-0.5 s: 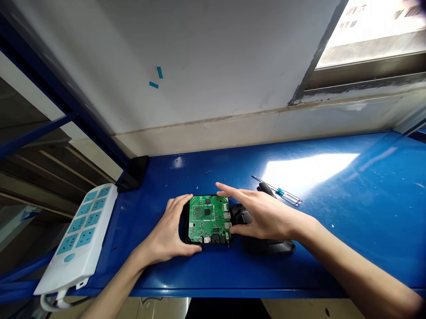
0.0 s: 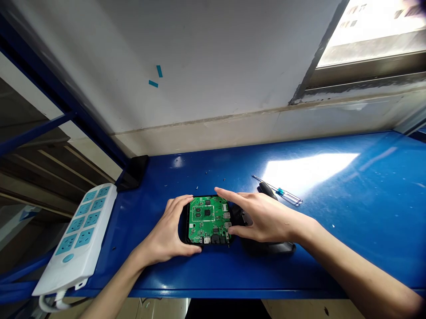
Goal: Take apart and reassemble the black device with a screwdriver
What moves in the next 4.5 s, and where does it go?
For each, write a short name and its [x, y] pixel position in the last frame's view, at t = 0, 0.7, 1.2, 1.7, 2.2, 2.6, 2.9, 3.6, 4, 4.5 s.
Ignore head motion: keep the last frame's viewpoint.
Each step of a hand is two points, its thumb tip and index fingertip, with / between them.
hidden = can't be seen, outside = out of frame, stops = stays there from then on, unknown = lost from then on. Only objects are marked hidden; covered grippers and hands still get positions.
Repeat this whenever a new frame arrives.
green circuit board: [209, 221] [209, 221] [210, 221] [210, 221] [210, 221] [211, 221] [212, 223] [210, 222] [212, 234] [212, 234]
left hand: [198, 246]/[197, 199] [198, 247]/[199, 205] [199, 248]/[199, 206] [201, 247]/[199, 199] [201, 247]/[199, 198] [201, 248]/[198, 198] [199, 249]/[200, 199] [199, 247]/[199, 209] stops
right hand: [232, 228]/[215, 188] [230, 226]/[218, 206] [228, 217]/[218, 207] [223, 216]/[212, 199] [220, 217]/[209, 195] [219, 216]/[208, 195] [223, 210]/[211, 196] [222, 209]/[211, 197] [234, 192]/[227, 181] [269, 275]/[242, 197]

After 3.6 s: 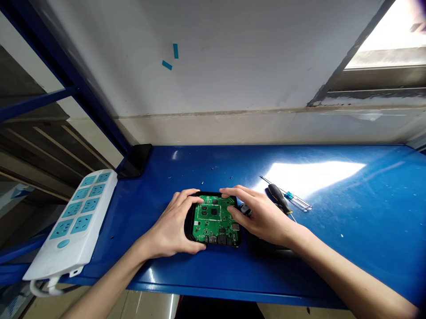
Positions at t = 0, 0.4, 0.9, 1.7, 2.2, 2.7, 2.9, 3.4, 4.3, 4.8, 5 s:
green circuit board: [215, 220] [216, 231] stops
black device case shell: [214, 222] [215, 222] [213, 223] [216, 224] [217, 238] stops
black device cover with label: [268, 235] [268, 235] [268, 232] [269, 230] [232, 204] [228, 183] [226, 185] [223, 186] [225, 194] [227, 203] [225, 202]
left hand: [202, 244]/[205, 205] [205, 246]/[205, 206] [203, 247]/[206, 206] [214, 247]/[207, 198] [224, 234]/[220, 172] [220, 205]/[221, 152] [219, 205]/[221, 156] [217, 209]/[218, 159] [224, 213]/[224, 161] [226, 217]/[232, 172] [229, 227]/[219, 163]
right hand: [230, 207]/[219, 195] [245, 191]/[236, 179] [276, 279]/[253, 197] [286, 260]/[266, 190] [241, 227]/[229, 167] [233, 210]/[234, 153] [235, 204]/[236, 156] [234, 209]/[241, 155] [226, 216]/[249, 163] [220, 237]/[244, 169] [222, 244]/[249, 161]

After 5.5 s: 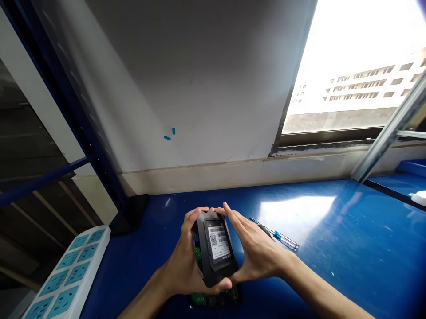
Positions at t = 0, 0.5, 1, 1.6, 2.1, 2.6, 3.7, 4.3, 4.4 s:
black device cover with label: [216, 246] [219, 239] [219, 237] [219, 239] [215, 262] [215, 270] [215, 273] stops
left hand: [231, 285]/[199, 212] [222, 275]/[199, 207] [213, 266]/[205, 207] [212, 268]/[208, 209] [206, 299]/[211, 225] [207, 312]/[213, 241] [209, 312]/[212, 255] [211, 315]/[210, 258] [211, 316]/[209, 255]
right hand: [226, 279]/[227, 204] [230, 279]/[229, 201] [232, 265]/[225, 202] [232, 264]/[223, 203] [228, 301]/[212, 217] [230, 315]/[209, 226] outside/[209, 227] outside/[211, 233] outside/[209, 234]

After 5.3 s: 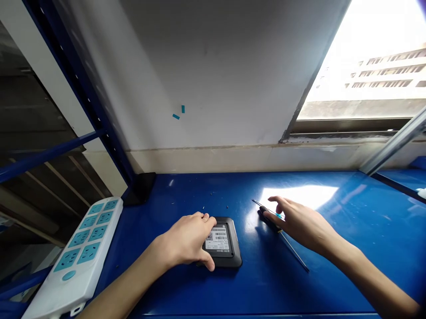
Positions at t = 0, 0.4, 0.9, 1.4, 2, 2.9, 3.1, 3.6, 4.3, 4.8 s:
black device cover with label: [219, 242] [222, 244] [232, 247] stops
black and yellow screwdriver: [272, 222] [263, 212] [255, 188] [252, 190] [260, 195] [260, 196] [262, 196] [266, 187] [244, 193] [250, 190]
left hand: [215, 273]/[212, 237] [214, 275]/[221, 224] [232, 282]/[233, 229] [231, 283]/[233, 228] [225, 282]/[230, 228] [244, 292]/[238, 230] [248, 287]/[241, 229] [239, 268]/[232, 223] [235, 291]/[231, 222] [232, 287]/[229, 220]
right hand: [264, 210]/[267, 201] [258, 212]/[255, 202] [259, 189]/[269, 182] [256, 190]/[265, 184] [263, 186]/[266, 185] [261, 187]/[262, 187] [262, 186]/[264, 186] [271, 184]/[275, 184] [247, 194]/[254, 193] [256, 188]/[261, 187]

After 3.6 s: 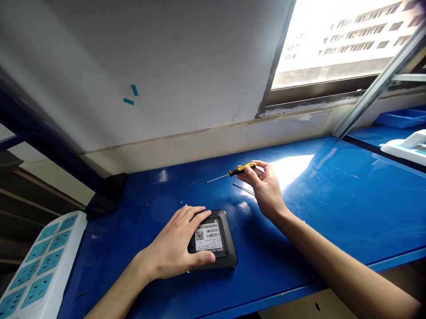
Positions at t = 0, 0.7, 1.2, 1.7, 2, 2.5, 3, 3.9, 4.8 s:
black device cover with label: [210, 239] [212, 239] [211, 239] [204, 231] [204, 230] [205, 230] [205, 231] [211, 240] [209, 238]
black and yellow screwdriver: [239, 170] [219, 181] [225, 177] [228, 187] [228, 190] [228, 190] [226, 190] [212, 189] [224, 184]
left hand: [217, 262]/[212, 214] [215, 287]/[210, 212] [213, 282]/[208, 210] [208, 264]/[200, 205] [207, 264]/[202, 205] [208, 265]/[203, 206] [209, 266]/[203, 207] [214, 283]/[210, 212] [207, 286]/[199, 208]
right hand: [245, 165]/[251, 164] [222, 181]/[232, 177] [230, 172]/[237, 170] [233, 174]/[230, 170] [232, 177]/[227, 173] [233, 178]/[227, 174] [229, 179]/[225, 174] [215, 188]/[226, 185] [232, 171]/[234, 176]

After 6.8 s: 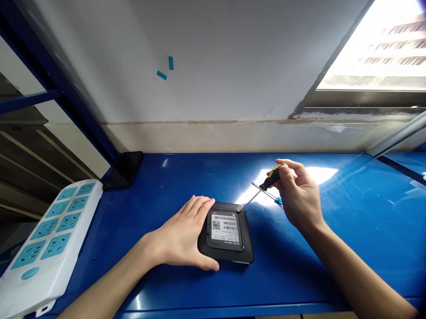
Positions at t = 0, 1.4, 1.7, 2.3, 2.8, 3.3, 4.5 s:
left hand: [218, 274]/[221, 203] [232, 274]/[247, 251] [219, 256]/[231, 216] [214, 266]/[224, 205] [211, 270]/[222, 204] [214, 267]/[224, 203] [216, 264]/[225, 205]
right hand: [280, 165]/[276, 162] [284, 168]/[280, 162] [289, 171]/[280, 162] [282, 169]/[273, 162] [293, 169]/[279, 152] [290, 170]/[278, 152] [286, 172]/[278, 160]

